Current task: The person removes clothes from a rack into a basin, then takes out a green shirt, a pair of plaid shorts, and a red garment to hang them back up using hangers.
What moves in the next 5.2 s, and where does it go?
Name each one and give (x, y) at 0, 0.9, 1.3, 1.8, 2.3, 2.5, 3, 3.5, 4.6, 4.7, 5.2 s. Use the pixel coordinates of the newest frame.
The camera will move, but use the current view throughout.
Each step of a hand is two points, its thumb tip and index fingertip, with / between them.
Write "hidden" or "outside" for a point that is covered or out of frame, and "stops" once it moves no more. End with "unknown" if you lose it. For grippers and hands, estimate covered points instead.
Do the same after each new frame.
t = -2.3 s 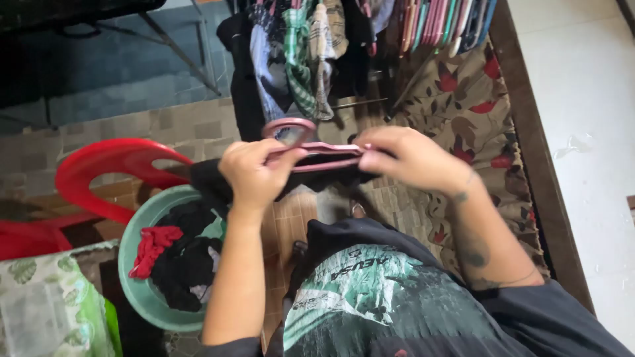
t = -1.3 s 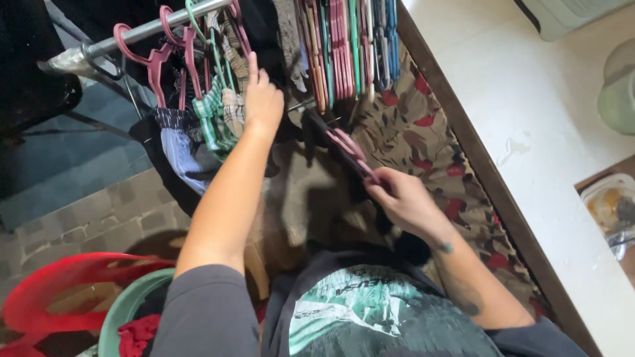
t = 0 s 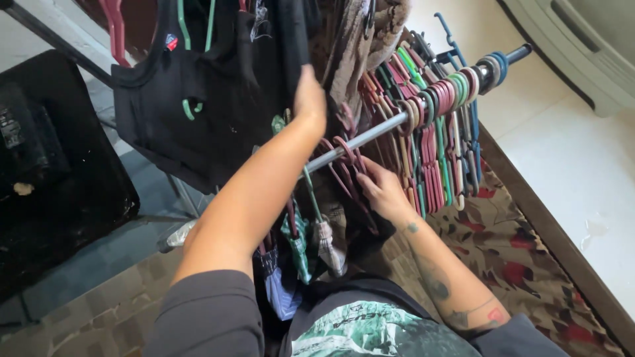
black garment on pink hanger: (362, 169) (354, 108) (392, 120) (350, 86) stops
dark pink hanger with black garment: (342, 178) (342, 178) (342, 178) (342, 178) (354, 204) (348, 205) (313, 229) stops
black tank top on pink hanger: (154, 114) (154, 114) (154, 114) (154, 114) (196, 98) (187, 98) (128, 130) stops
black top on green hanger: (208, 89) (208, 89) (208, 89) (208, 89) (208, 89) (208, 89) (246, 88) (193, 105) (164, 94) (170, 94) (170, 94)
black printed garment on pink hanger: (256, 50) (256, 50) (256, 50) (256, 50) (256, 50) (256, 50) (311, 67) (248, 88) (229, 97) (229, 97) (227, 69)
dark garment on green hanger: hidden (335, 58) (335, 58) (335, 58) (335, 58) (335, 58) (335, 58) (335, 58) (262, 85) (270, 87) (269, 67)
black top on pink hanger: hidden hidden (339, 64) (339, 64) (339, 64) (339, 64) (339, 64) (339, 64) (339, 64) (286, 76) (277, 71)
left hand: (314, 109)/(311, 89) (345, 166)/(339, 147) (358, 198)/(355, 184) (341, 172)/(350, 172) (171, 19)/(162, 21) (171, 15)/(154, 7) (239, 22)/(239, 32) (197, 45)/(193, 53) (170, 53)/(141, 34) (191, 58)/(159, 26) (285, 69)/(273, 47)
right hand: (359, 179)/(354, 163) (379, 81)/(399, 40) (442, 57)/(461, 25) (361, 139)/(379, 119) (378, 183)/(386, 188) (363, 162)/(379, 167) (288, 60)/(315, 25) (230, 82)/(234, 62) (258, 59)/(273, 41) (300, 32)/(320, 5) (282, 39)/(296, 40)

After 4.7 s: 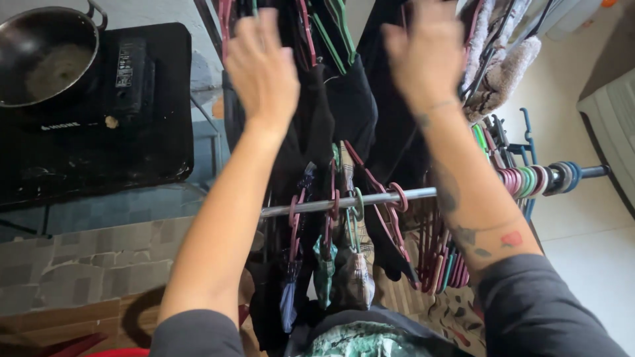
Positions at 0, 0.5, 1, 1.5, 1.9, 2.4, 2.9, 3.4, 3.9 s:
black garment on pink hanger: (503, 68) (503, 68) (431, 68) (417, 79) (417, 79) hidden hidden hidden hidden
black printed garment on pink hanger: (316, 89) (314, 64) (317, 64) (305, 56) (302, 54) hidden hidden hidden hidden
dark garment on green hanger: (352, 84) (354, 64) (347, 65) (338, 58) (335, 55) hidden hidden hidden hidden
black top on pink hanger: (405, 64) (383, 63) (386, 76) (386, 76) (386, 76) hidden hidden hidden hidden
fluffy grey-brown garment on hanger: (498, 74) (498, 74) (498, 74) (480, 62) (476, 55) hidden hidden hidden hidden
left hand: (288, 51)/(268, 18) (374, 66)/(366, 45) (355, 71)/(355, 45) (343, 66)/(342, 50) (340, 61)/(340, 46) (331, 139)/(326, 114) (190, 295)/(183, 285) outside outside
right hand: (391, 32)/(417, 6) (368, 39)/(380, 42) (435, 33)/(449, 19) (478, 13)/(501, 3) (491, 12)/(500, 12) (361, 85)/(365, 70) (194, 275)/(178, 263) (240, 341)/(234, 333) (262, 332)/(262, 326)

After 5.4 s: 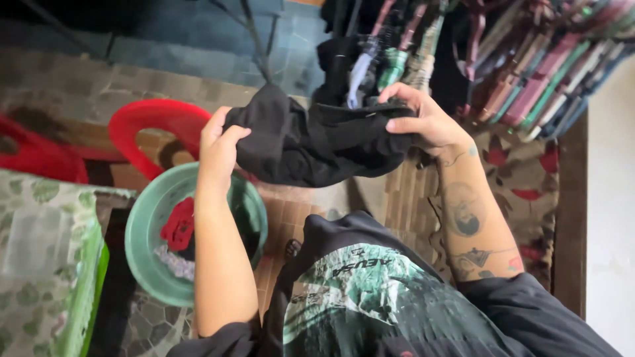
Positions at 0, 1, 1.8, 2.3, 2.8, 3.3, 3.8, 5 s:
black shorts: (317, 139) (408, 150) (395, 147) (337, 134) (353, 158) (368, 157) (365, 158) (316, 149)
left hand: (244, 129)/(245, 116) (348, 122)/(366, 118) (286, 110)/(305, 106) (307, 168)/(312, 152) (293, 171)/(276, 164) (300, 159)/(277, 149) (289, 128)/(321, 125) (318, 133)/(300, 123)
right hand: (392, 129)/(388, 107) (426, 144)/(424, 77) (416, 124)/(390, 124) (404, 181)/(401, 163) (415, 147)/(413, 144) (411, 154)/(413, 145) (408, 148)/(421, 130) (389, 162)/(385, 153)

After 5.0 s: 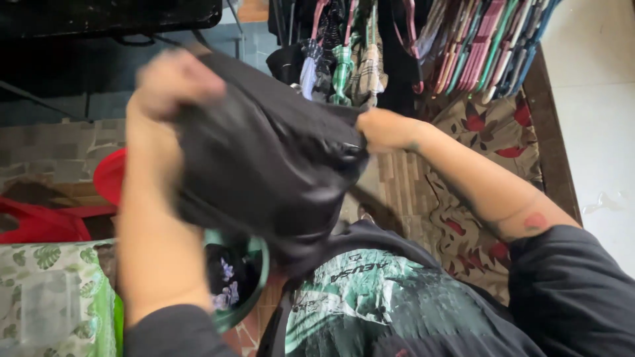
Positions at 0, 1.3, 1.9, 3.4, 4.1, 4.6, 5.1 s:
black shorts: (273, 159) (365, 139) (342, 139) (299, 155) (304, 163) (278, 152) (282, 165)
brownish-pink hanger: hidden hidden hidden (499, 69) (330, 66) (312, 107) (306, 128)
left hand: (276, 142)/(267, 133) (370, 155)/(383, 146) (274, 132)/(266, 134) (266, 113)/(273, 115) (276, 106)/(281, 98) (186, 117)/(187, 101) (171, 154)/(197, 138)
right hand: (372, 155)/(368, 147) (336, 160)/(332, 156) (442, 92)/(434, 95) (515, 101)/(524, 101) (344, 132)/(344, 128) (364, 152)/(353, 145) (349, 156)/(370, 134)

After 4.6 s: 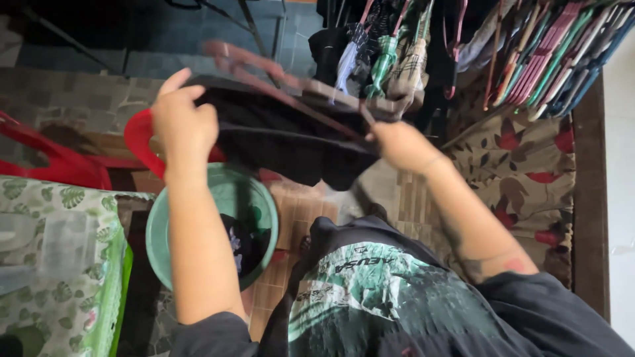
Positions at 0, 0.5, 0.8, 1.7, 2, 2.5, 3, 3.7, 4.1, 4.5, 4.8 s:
black shorts: (293, 139) (298, 152) (312, 160) (318, 173) (338, 175) (371, 172) (383, 178) (378, 125) (325, 98) (332, 82) (325, 99)
brownish-pink hanger: (327, 94) (322, 115) (322, 122) (335, 155) (346, 145) (382, 155) (389, 158) (392, 21) (337, 20) (339, 14) (303, 11)
blue shorts on pink hanger: (347, 61) (347, 61) (347, 61) (347, 61) (347, 61) (320, 58) (374, 61) (380, 71) (382, 76) (388, 78) (353, 95)
beige plaid shorts on green hanger: (411, 67) (411, 67) (411, 67) (411, 67) (411, 67) (411, 67) (395, 52) (404, 61) (408, 65) stops
left hand: (203, 102)/(204, 85) (188, 139)/(214, 124) (212, 102)/(222, 91) (325, 146)/(302, 150) (333, 132)/(312, 141) (322, 64)/(307, 42) (381, 33)/(368, 13) (332, 110)/(320, 92) (301, 103)/(301, 101) (333, 77)/(333, 38) (316, 79)/(308, 42)
right hand: (379, 141)/(369, 134) (366, 144)/(387, 122) (378, 171)/(401, 161) (354, 169)/(364, 170) (365, 158)/(376, 147) (395, 165)/(402, 170) (398, 166)/(404, 169) (388, 54)/(374, 51) (328, 45)/(337, 21) (388, 52)/(404, 33) (334, 51)/(348, 33)

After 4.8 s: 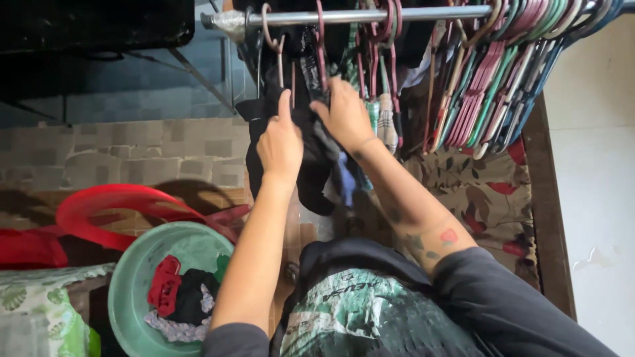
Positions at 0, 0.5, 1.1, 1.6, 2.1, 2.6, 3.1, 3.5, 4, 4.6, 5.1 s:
black shorts: (303, 144) (288, 133) (288, 133) hidden hidden hidden hidden hidden hidden hidden hidden
green and white shirt: (222, 264) (222, 264) (222, 264) (222, 264) (222, 264) (222, 264) (222, 264) (222, 264) (210, 283) (117, 262) (265, 224)
blue shorts on pink hanger: (332, 144) (329, 128) stops
green plaid shorts on pink hanger: (371, 119) (358, 124) (346, 125) hidden hidden hidden hidden hidden hidden hidden hidden
beige plaid shorts on green hanger: (387, 121) (374, 134) (375, 140) stops
lavender floral garment: (177, 329) (177, 329) (177, 329) (177, 329) (177, 329) (177, 329) (177, 329) (201, 309) (130, 285) stops
small black garment: (192, 296) (192, 296) (192, 296) (192, 296) (192, 296) (189, 299) (162, 267) (151, 263) (151, 263) hidden hidden
left hand: (295, 127)/(286, 91) (372, 114)/(359, 98) (347, 108)/(341, 107) (285, 168)/(285, 160) (237, 296)/(233, 293) (231, 302)/(218, 295) (191, 252)/(188, 259) (243, 290)/(244, 293) (200, 288)/(196, 291) (80, 330)/outside (169, 243)/(172, 224)
right hand: (313, 102)/(327, 85) (378, 95)/(391, 83) (386, 76)/(393, 78) (339, 112)/(344, 86) (239, 273)/(235, 264) (251, 265)/(251, 257) (258, 260)/(257, 252) (260, 259)/(261, 251) (258, 257)/(257, 249) (178, 231)/(175, 223) (309, 182)/(320, 174)

